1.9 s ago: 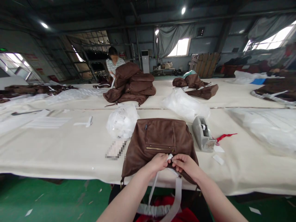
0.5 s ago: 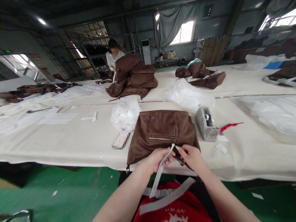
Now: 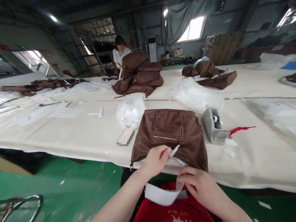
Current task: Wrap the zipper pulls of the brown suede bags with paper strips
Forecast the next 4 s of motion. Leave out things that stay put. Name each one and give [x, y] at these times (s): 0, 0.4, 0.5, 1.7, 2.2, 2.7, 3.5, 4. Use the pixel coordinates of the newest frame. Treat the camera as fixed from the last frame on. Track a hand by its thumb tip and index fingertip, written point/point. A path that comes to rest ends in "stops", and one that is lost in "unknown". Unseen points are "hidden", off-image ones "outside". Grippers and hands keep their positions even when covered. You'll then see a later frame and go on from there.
brown suede bag: [170, 138] [170, 138] [170, 138] [170, 137] [135, 121] [163, 155] [173, 147] [167, 145]
long white paper strip: [163, 195] [170, 181] [157, 183] [148, 161] [180, 165] [182, 193] [155, 154] [138, 153]
left hand: [169, 149]/[172, 154] [175, 163]/[175, 167] [163, 160]/[162, 163] [138, 139]/[139, 141] [184, 139]/[178, 141] [172, 173]/[178, 169] [143, 138]/[144, 137] [135, 140]/[138, 142]
right hand: [185, 182]/[177, 187] [177, 184]/[167, 178] [185, 174]/[179, 167] [186, 166]/[184, 167] [206, 164]/[195, 153] [199, 150]/[196, 145] [202, 141]/[198, 138] [196, 148]/[189, 142]

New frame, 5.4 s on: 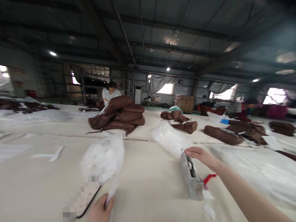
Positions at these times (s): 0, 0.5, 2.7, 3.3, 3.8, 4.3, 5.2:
brown suede bag: hidden hidden [124, 122] [129, 123] [129, 124] [129, 129] [138, 140]
stack of brown suede bags: [119, 113] [119, 113] [119, 113] [124, 110] [124, 110] [122, 111] [127, 119]
long white paper strip: hidden outside [71, 164] hidden hidden hidden [75, 161]
right hand: [187, 154]/[185, 154] [144, 211]/[143, 196] unknown

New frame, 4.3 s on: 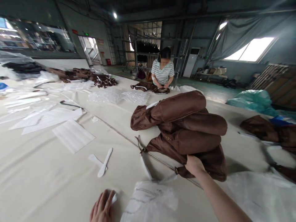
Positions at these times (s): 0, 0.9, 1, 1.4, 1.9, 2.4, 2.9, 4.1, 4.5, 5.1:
brown suede bag: [190, 159] outside outside outside outside outside outside hidden hidden outside
stack of brown suede bags: [183, 121] [190, 146] stops
long white paper strip: hidden [115, 198] [115, 199] [115, 200] [116, 196] [108, 206] outside hidden outside outside
right hand: [188, 164]/[187, 160] outside outside unknown

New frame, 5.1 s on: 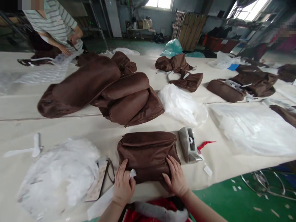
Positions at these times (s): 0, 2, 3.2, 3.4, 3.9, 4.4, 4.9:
brown suede bag: [148, 155] [160, 182] [154, 181] [153, 174] [154, 185] [160, 195] [161, 191]
long white paper strip: [109, 197] [114, 212] [157, 214] [156, 190] [157, 203] [166, 219] [166, 214]
small white paper piece: [208, 170] [211, 176] hidden hidden hidden hidden hidden
left hand: [131, 178]/[133, 175] [127, 209]/[121, 204] [158, 220]/[161, 210] [159, 191]/[158, 197] [157, 206]/[158, 207] [167, 221]/[168, 221] [169, 215]/[170, 219]
right hand: [164, 174]/[167, 159] [212, 177]/[209, 172] [175, 186]/[173, 179] [171, 182]/[170, 180] [171, 199]/[170, 204] [176, 216]/[173, 211] [174, 217]/[170, 210]

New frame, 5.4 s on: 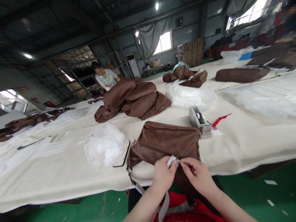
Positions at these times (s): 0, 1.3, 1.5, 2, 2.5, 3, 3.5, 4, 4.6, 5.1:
long white paper strip: [172, 162] [170, 161] [172, 162] [170, 162] [172, 170] [170, 161] [169, 160] [168, 159] [170, 161] [172, 165]
left hand: [175, 161]/[177, 165] [173, 161]/[176, 164] [175, 164]/[176, 164] [171, 162]/[176, 164] [166, 171]/[175, 161] [171, 161]/[173, 163] [170, 161]/[172, 163] [172, 160]/[173, 162] [172, 161]/[174, 163] [171, 167]/[173, 158]
right hand: [182, 163]/[179, 166] [177, 159]/[176, 165] [178, 158]/[177, 166] [176, 159]/[176, 167] [177, 157]/[176, 163] [175, 158]/[175, 167] [206, 121]/[205, 125] [209, 130]/[208, 132] [208, 133]/[208, 136] [181, 160]/[181, 167]

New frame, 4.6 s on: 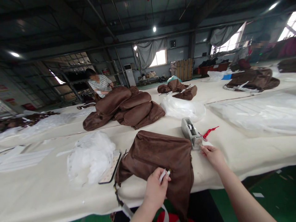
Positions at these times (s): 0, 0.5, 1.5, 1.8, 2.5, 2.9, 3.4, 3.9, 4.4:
long white paper strip: [164, 176] [166, 181] [166, 181] [165, 182] [164, 186] [163, 182] [165, 186] [162, 188] [152, 168]
left hand: [166, 175]/[168, 178] [164, 182]/[167, 173] [167, 181]/[172, 189] [164, 183]/[168, 178] [162, 188]/[163, 171] [165, 181]/[168, 182] [163, 186]/[170, 175] [161, 191]/[163, 179] [153, 168]/[156, 163]
right hand: [200, 146]/[200, 149] [175, 175]/[175, 182] [168, 181]/[169, 190] [166, 178]/[169, 187] [170, 177]/[171, 182] [170, 177]/[173, 185] [169, 177]/[175, 188] [168, 176]/[173, 185] [173, 178]/[171, 182]

